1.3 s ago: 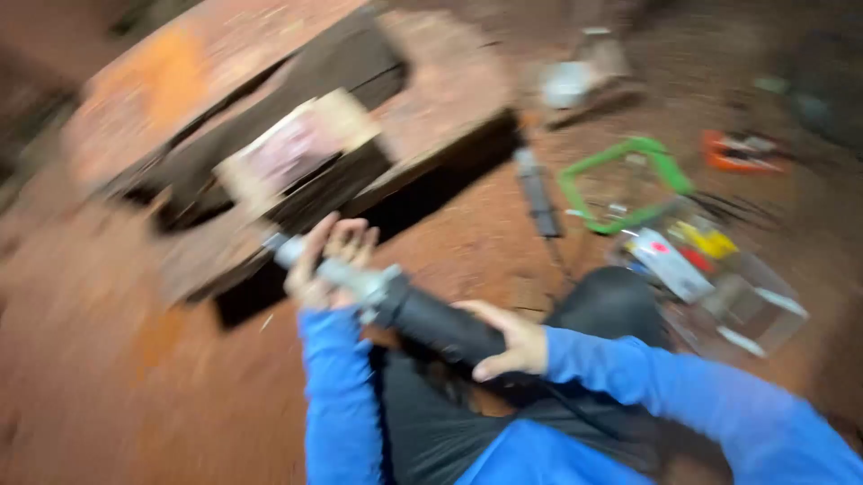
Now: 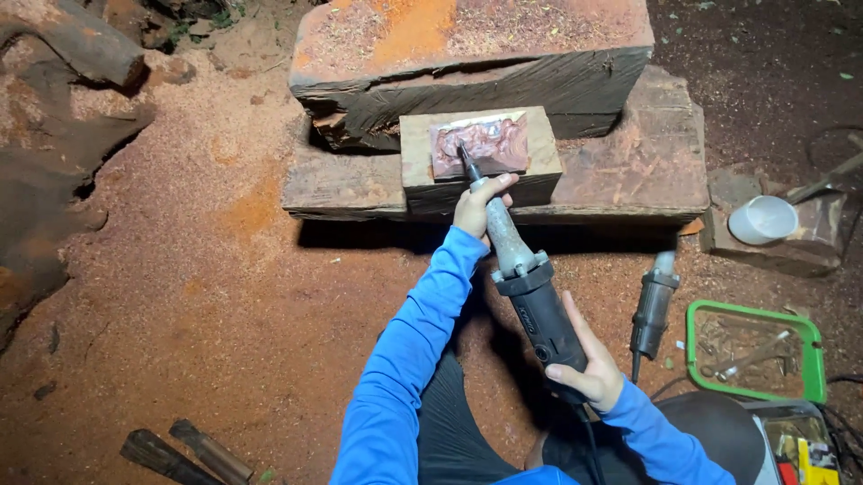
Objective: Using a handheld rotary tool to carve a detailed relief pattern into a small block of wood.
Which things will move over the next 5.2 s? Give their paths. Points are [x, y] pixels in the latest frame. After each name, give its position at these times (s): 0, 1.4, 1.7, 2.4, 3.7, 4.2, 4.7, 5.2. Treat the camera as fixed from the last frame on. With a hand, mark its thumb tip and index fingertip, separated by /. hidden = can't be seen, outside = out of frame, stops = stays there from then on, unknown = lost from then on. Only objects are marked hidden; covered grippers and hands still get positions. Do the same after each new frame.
black and silver rotary grinder: [526, 280] [532, 264] [535, 262] [552, 257] [560, 261] [559, 269] [556, 272] [553, 275]
left hand: [501, 179]/[513, 177] [510, 176]/[517, 182] [518, 174]/[521, 182] [533, 170]/[538, 178] [540, 172]/[540, 182] [543, 177]/[539, 189] [544, 182]/[539, 194] [541, 187]/[538, 184]
right hand: [549, 374]/[565, 297] [565, 355]/[572, 279] [568, 352]/[577, 278] [584, 351]/[593, 276] [600, 355]/[594, 278] [593, 360]/[591, 284] [578, 361]/[587, 287] [575, 361]/[583, 288]

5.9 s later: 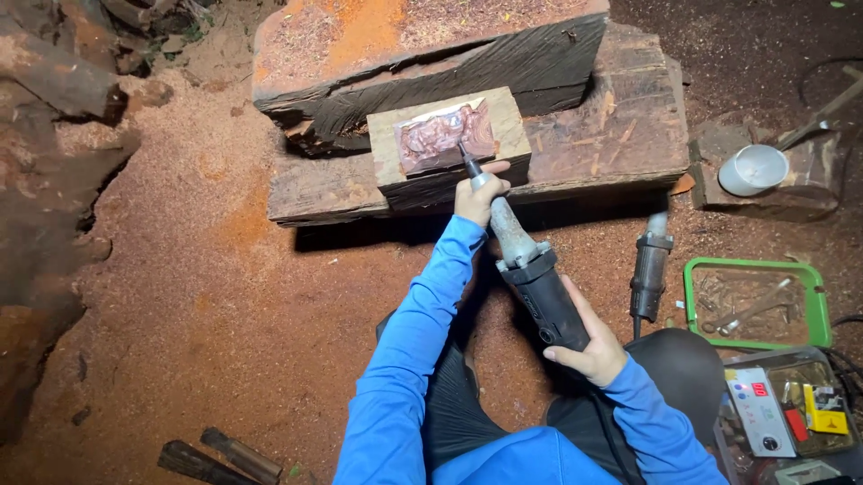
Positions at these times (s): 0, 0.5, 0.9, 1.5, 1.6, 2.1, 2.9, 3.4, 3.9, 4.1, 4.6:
black and silver rotary grinder: [529, 268] [529, 264] [533, 261] [530, 256] [530, 255] [530, 249] [528, 238] [528, 243] stops
left hand: [507, 185]/[509, 169] [504, 183]/[498, 175] [498, 183]/[496, 169] [497, 174]/[496, 163] [495, 175]/[495, 163] [491, 169]/[489, 168] [500, 158]/[490, 159] [505, 160]/[494, 159] [501, 158]/[496, 165] [498, 164]/[495, 158] [488, 174]/[490, 160]
right hand: [541, 354]/[563, 277] [541, 351]/[563, 267] [564, 348]/[571, 270] [541, 338]/[558, 256] [541, 338]/[557, 256] [549, 331]/[559, 250] [537, 331]/[548, 250] [538, 335]/[553, 253] [531, 329]/[536, 274] [541, 324]/[547, 269] [549, 317]/[553, 262]

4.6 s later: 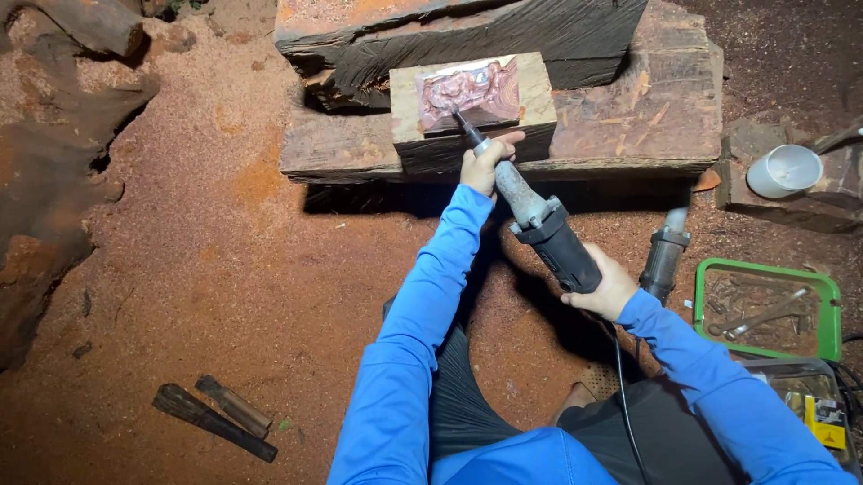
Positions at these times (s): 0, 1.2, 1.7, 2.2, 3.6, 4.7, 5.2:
black and silver rotary grinder: [543, 225] [553, 228] [553, 225] [557, 224] [553, 221] [552, 208] [556, 200]
left hand: [512, 146]/[515, 133] [528, 149]/[527, 132] [532, 145]/[528, 130] [541, 140]/[536, 136] [546, 131]/[537, 136] [546, 114]/[539, 120] [545, 107]/[539, 114]

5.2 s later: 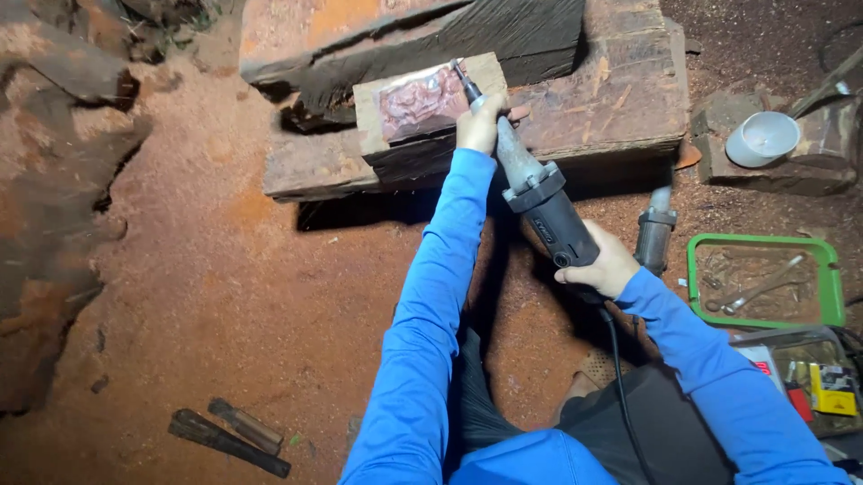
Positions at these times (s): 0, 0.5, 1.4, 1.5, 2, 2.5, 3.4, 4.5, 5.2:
black and silver rotary grinder: [537, 191] [538, 186] [531, 183] [534, 184] [540, 196] [535, 193] [539, 202] stops
left hand: [513, 99]/[510, 106] [504, 97]/[507, 103] [490, 97]/[504, 92] [493, 96]/[506, 92] [515, 102]/[514, 108] [512, 98]/[508, 107] [504, 109]/[506, 116] [515, 119]/[515, 119] [512, 120]/[512, 112]

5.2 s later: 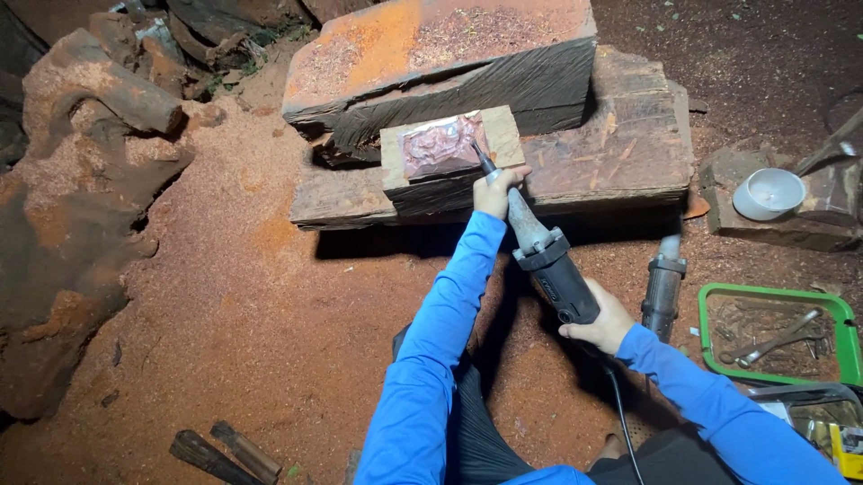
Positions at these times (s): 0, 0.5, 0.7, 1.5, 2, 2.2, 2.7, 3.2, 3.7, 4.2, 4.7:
left hand: [523, 174]/[523, 167] [509, 173]/[512, 170] [507, 174]/[511, 165] [505, 177]/[505, 172] [505, 175]/[505, 173] [513, 173]/[512, 170] [516, 181]/[517, 168] [513, 183]/[515, 169] [512, 176]/[512, 168] [505, 175]/[507, 168] [488, 177]/[491, 178]
right hand: [557, 332]/[566, 281] [563, 326]/[572, 273] [568, 324]/[578, 270] [575, 316]/[583, 263] [566, 320]/[578, 266] [570, 322]/[583, 269] [576, 323]/[587, 269] [573, 321]/[583, 268] [570, 321]/[581, 271] [565, 316]/[579, 262] [557, 314]/[567, 262]

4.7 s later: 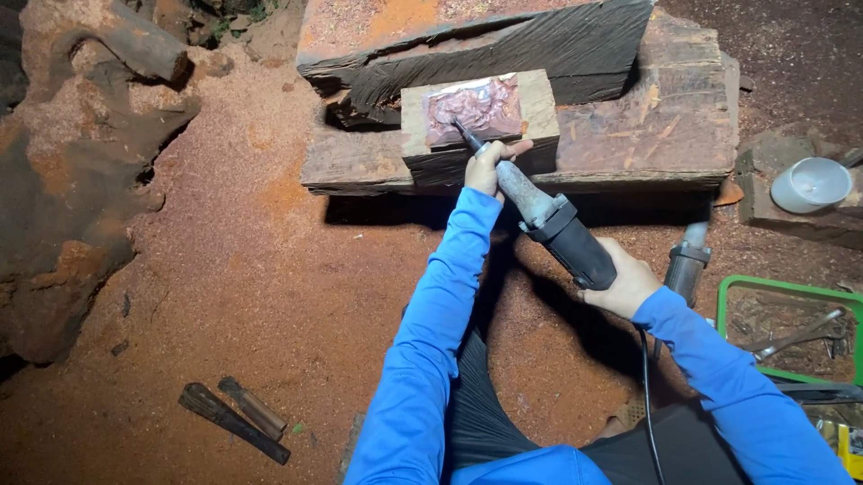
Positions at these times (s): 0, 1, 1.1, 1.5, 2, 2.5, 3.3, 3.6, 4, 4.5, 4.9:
black and silver rotary grinder: [552, 222] [534, 230] [532, 224] [525, 221] [534, 222] [548, 218] [557, 228] [552, 228] [561, 236] stops
left hand: [510, 148]/[513, 149] [509, 135]/[511, 133] [505, 130]/[505, 131] [494, 133]/[487, 138] [490, 138]/[490, 144] [488, 152]/[500, 146] [496, 163]/[511, 151] [504, 155]/[510, 148] [521, 160]/[522, 149] [521, 165]/[523, 152] [524, 166]/[527, 155]
right hand: [572, 297]/[586, 243] [567, 335]/[581, 241] [561, 333]/[573, 248] [548, 329]/[558, 248] [575, 321]/[574, 239] [619, 310]/[591, 226] [622, 316]/[600, 233] [588, 320]/[583, 240] [580, 321]/[589, 234] [577, 321]/[585, 242] [569, 322]/[584, 250]

